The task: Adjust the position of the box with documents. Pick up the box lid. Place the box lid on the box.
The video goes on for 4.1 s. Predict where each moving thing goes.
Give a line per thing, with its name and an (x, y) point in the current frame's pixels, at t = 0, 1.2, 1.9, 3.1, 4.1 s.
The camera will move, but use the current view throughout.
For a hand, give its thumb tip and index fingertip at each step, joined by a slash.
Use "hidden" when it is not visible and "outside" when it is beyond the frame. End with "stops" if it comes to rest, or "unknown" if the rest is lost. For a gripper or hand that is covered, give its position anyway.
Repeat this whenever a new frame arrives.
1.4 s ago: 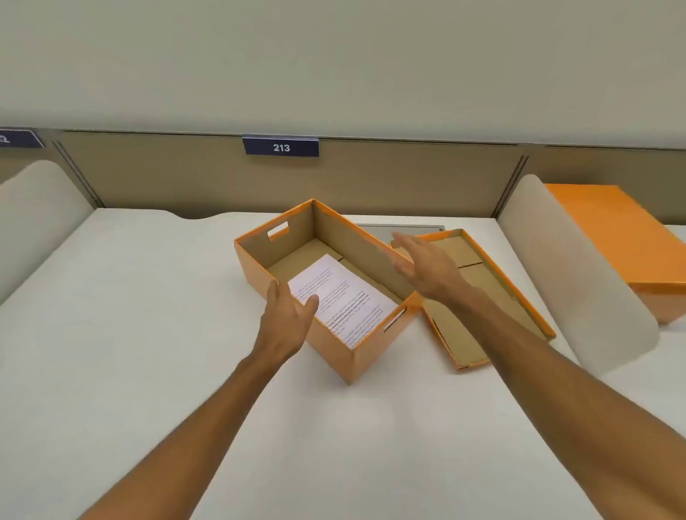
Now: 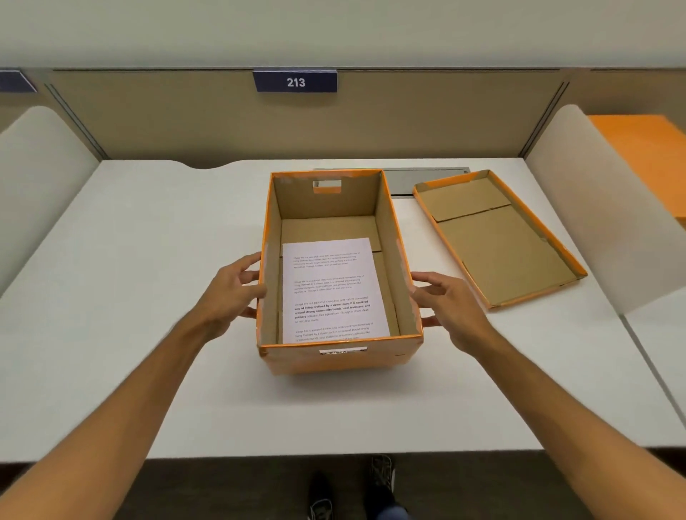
orange cardboard box: (336, 273) (321, 305) stops
orange box lid: (497, 237) (497, 237) (506, 237) (530, 187) (432, 170)
left hand: (270, 288)/(269, 252) (331, 267)/(324, 238) (496, 281)/(470, 264) (480, 269)/(457, 261) (434, 183)/(416, 166)
right hand: (409, 286)/(405, 273) (460, 307)/(456, 301) (561, 285)/(564, 288) (578, 224)/(599, 201) (510, 204)/(510, 187)

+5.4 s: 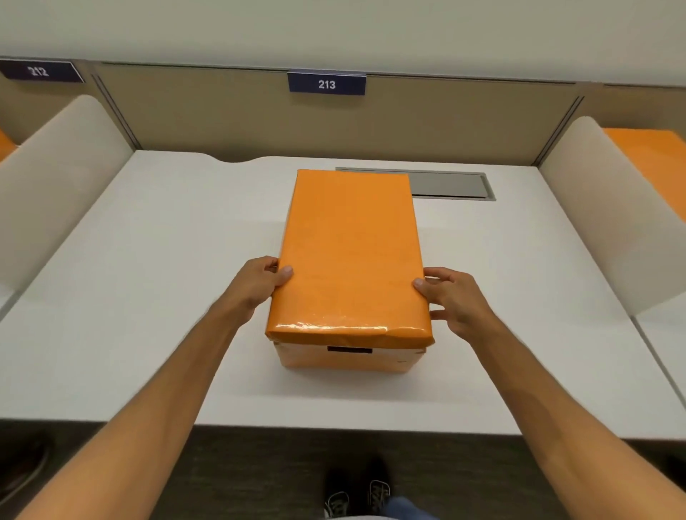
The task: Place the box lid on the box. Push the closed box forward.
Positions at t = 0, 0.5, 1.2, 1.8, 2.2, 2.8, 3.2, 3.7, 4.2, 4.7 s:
orange cardboard box: (349, 306) (349, 306) (349, 306) (349, 306) (349, 306) (349, 306) (348, 292) (350, 296) (306, 272) (203, 227)
orange box lid: (350, 257) (351, 261) (351, 263) (351, 268) (351, 272) (351, 272) (351, 265) (352, 265) (303, 237) (203, 197)
left hand: (292, 264)/(287, 261) (293, 274)/(289, 268) (305, 220)/(296, 196) (303, 219)/(297, 203) (301, 186)/(292, 200) (299, 186)/(293, 202) (304, 233)/(288, 224) (302, 261)/(282, 244) (248, 237)/(229, 221) (147, 191)/(139, 179)
right hand: (414, 280)/(420, 269) (414, 290)/(418, 279) (400, 219)/(409, 203) (398, 223)/(406, 209) (403, 197)/(410, 196) (403, 196)/(412, 197) (403, 226)/(411, 220) (401, 257)/(410, 239) (354, 224)/(365, 207) (250, 189)/(270, 175)

